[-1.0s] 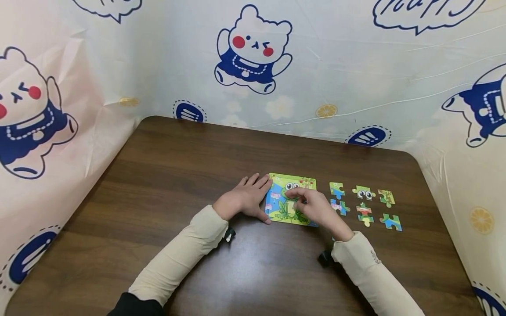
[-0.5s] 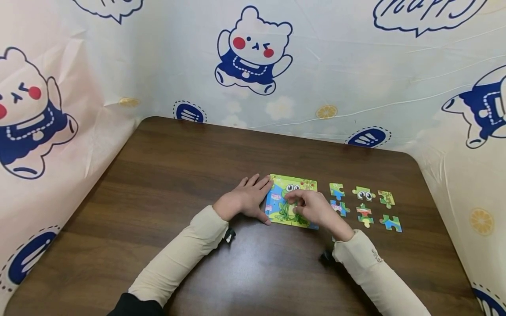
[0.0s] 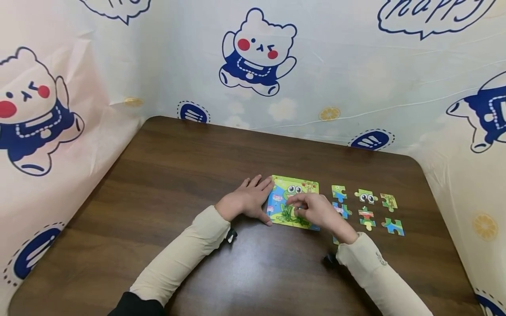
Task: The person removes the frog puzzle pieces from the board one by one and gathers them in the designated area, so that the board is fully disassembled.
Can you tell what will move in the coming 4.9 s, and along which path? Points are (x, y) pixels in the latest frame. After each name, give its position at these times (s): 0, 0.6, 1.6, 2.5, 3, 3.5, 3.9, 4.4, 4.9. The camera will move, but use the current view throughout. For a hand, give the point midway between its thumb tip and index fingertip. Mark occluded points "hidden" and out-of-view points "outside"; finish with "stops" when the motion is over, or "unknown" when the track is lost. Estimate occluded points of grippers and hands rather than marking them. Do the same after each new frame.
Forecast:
frog belly puzzle piece: (291, 215) (293, 214) (351, 194) (407, 221) (406, 221) (373, 239) (370, 244) stops
right hand: (284, 208) (283, 209) (341, 188) (404, 213) (402, 215) (368, 232) (379, 230) (366, 211) (371, 183)

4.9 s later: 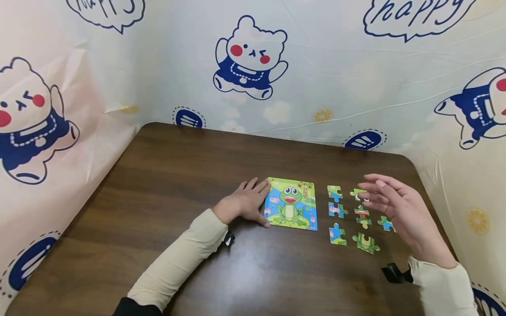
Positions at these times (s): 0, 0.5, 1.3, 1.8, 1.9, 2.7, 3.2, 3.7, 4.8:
blue and green corner puzzle piece: (308, 219) (308, 219) (308, 219) (307, 217) (307, 217) (310, 211) (348, 206) (406, 220) (402, 242)
right hand: (363, 181) (309, 190) (293, 200) (291, 203) (290, 204) (295, 204) (338, 194) (396, 206) (391, 230)

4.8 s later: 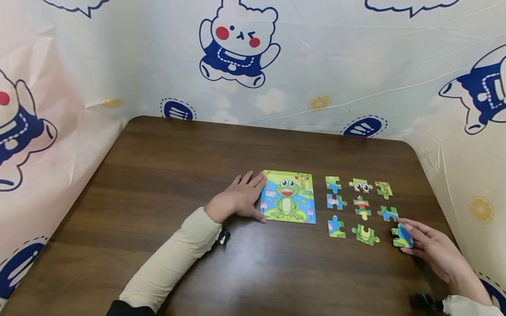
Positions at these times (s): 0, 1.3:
right hand: (392, 223) (387, 189)

